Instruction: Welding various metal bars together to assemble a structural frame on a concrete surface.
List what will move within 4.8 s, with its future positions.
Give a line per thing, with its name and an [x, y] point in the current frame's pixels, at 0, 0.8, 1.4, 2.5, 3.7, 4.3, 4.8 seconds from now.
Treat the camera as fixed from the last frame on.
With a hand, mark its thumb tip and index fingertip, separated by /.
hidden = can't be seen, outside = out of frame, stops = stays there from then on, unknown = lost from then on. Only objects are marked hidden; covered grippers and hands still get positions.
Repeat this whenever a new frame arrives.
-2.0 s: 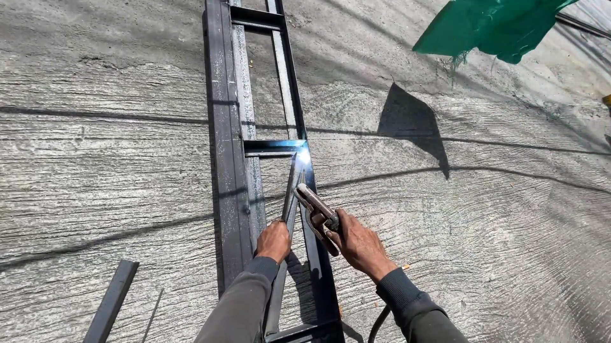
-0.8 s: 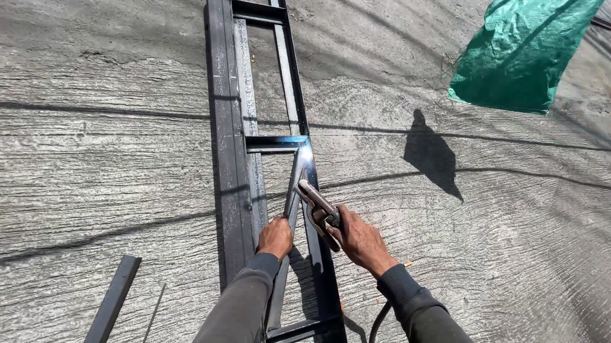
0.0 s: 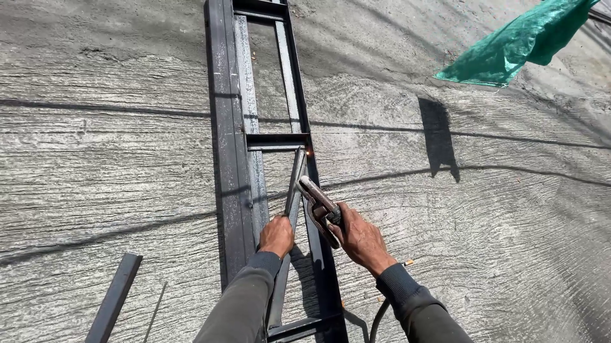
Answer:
welding electrode holder: [324, 209] [323, 209] [322, 209] [366, 211] outside outside outside
right hand: [331, 228]/[337, 206] [331, 228]/[337, 206] [330, 227]/[337, 205] [368, 233]/[377, 215] outside outside outside

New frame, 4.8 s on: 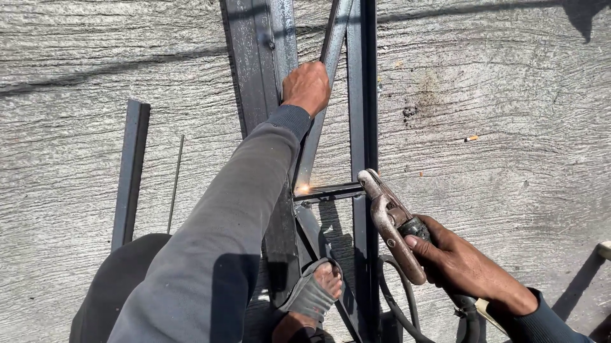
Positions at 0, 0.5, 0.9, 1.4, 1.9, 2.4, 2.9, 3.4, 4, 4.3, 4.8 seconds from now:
welding electrode holder: [396, 223] [406, 221] [396, 222] [395, 219] [395, 217] [395, 216] [395, 215] [396, 211] [406, 204] [449, 234] [419, 230]
left hand: [316, 79]/[321, 89] [317, 83]/[323, 86] [319, 80]/[323, 86] [318, 82]/[322, 90] [317, 81]/[323, 89] [318, 84]/[323, 91] [318, 86]/[323, 90] [318, 84]/[323, 91] [320, 85]/[325, 91] [323, 85]/[328, 92] [330, 81]/[330, 91]
right hand: [407, 238]/[394, 223] [415, 236]/[400, 218] [406, 235]/[396, 216] [404, 232]/[389, 216] [404, 230]/[390, 216] [405, 227]/[392, 213] [405, 227]/[391, 216] [406, 222]/[392, 214] [417, 217]/[401, 207] [460, 255]/[462, 225] [423, 252]/[437, 228]

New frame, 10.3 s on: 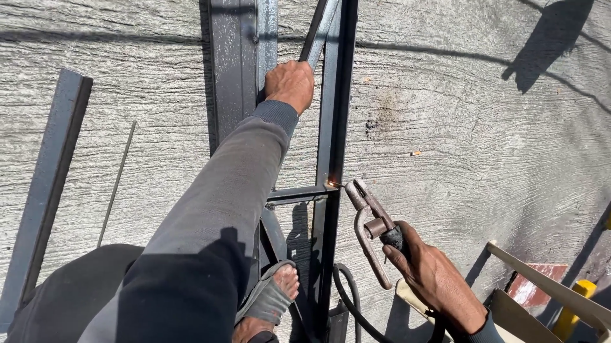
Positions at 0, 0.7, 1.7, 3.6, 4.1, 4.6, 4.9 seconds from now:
welding electrode holder: [378, 229] [377, 229] hidden hidden hidden hidden outside
short steel angle bar: [47, 191] [47, 191] [47, 191] hidden hidden hidden outside
left hand: [298, 85]/[301, 92] [300, 81]/[301, 91] [253, 57]/[255, 43] unknown

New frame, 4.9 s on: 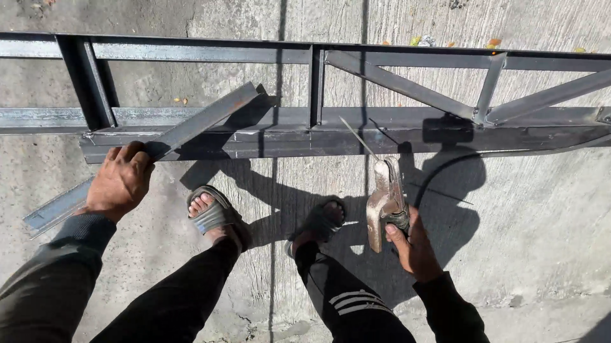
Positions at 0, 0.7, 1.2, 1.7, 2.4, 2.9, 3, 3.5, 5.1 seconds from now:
welding electrode holder: [389, 205] [334, 142] [329, 138] [326, 133] [326, 133] [327, 133] [327, 133] [327, 132] [351, 170]
short steel angle bar: [148, 155] [160, 102] [161, 106] [160, 104] [162, 103] [162, 103] [162, 103] [162, 103] [163, 98]
left hand: [153, 173]/[152, 168] [165, 116]/[163, 109] [174, 117]/[162, 108] [174, 116]/[162, 107] [173, 116]/[162, 107] [173, 116]/[162, 106] [174, 117]/[162, 106] [174, 116]/[163, 105] [338, 217]/[341, 192]
right hand: [390, 235]/[395, 214] [340, 168]/[353, 146] [335, 161]/[354, 137] [332, 155]/[349, 133] [331, 154]/[348, 131] [333, 154]/[351, 131] [333, 155]/[351, 131] [332, 154]/[351, 131] [357, 188]/[361, 180]

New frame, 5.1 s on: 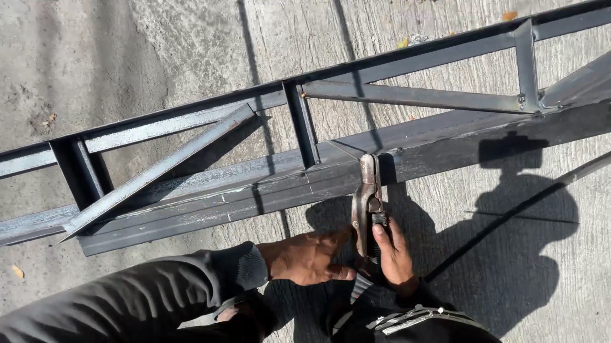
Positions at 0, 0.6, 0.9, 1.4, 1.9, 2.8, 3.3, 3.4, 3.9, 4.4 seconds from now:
welding electrode holder: [369, 205] [366, 209] [362, 210] [361, 212] [359, 212] [360, 209] [361, 203] [364, 199] [280, 182] [271, 159]
left hand: [353, 275]/[355, 237] [369, 277]/[375, 250] [367, 272]/[364, 259] [360, 280]/[355, 260] [360, 274]/[362, 256] [360, 274]/[357, 258] [354, 271]/[352, 250] [338, 234]/[347, 253] [308, 227]/[312, 200] [292, 206]/[310, 178]
right hand: [380, 227]/[388, 216] [374, 230]/[374, 216] [371, 238]/[381, 221] [371, 233]/[372, 216] [367, 232]/[365, 219] [370, 229]/[372, 212] [370, 226]/[376, 210] [371, 222]/[379, 202] [303, 207]/[295, 167] [288, 182]/[289, 141]

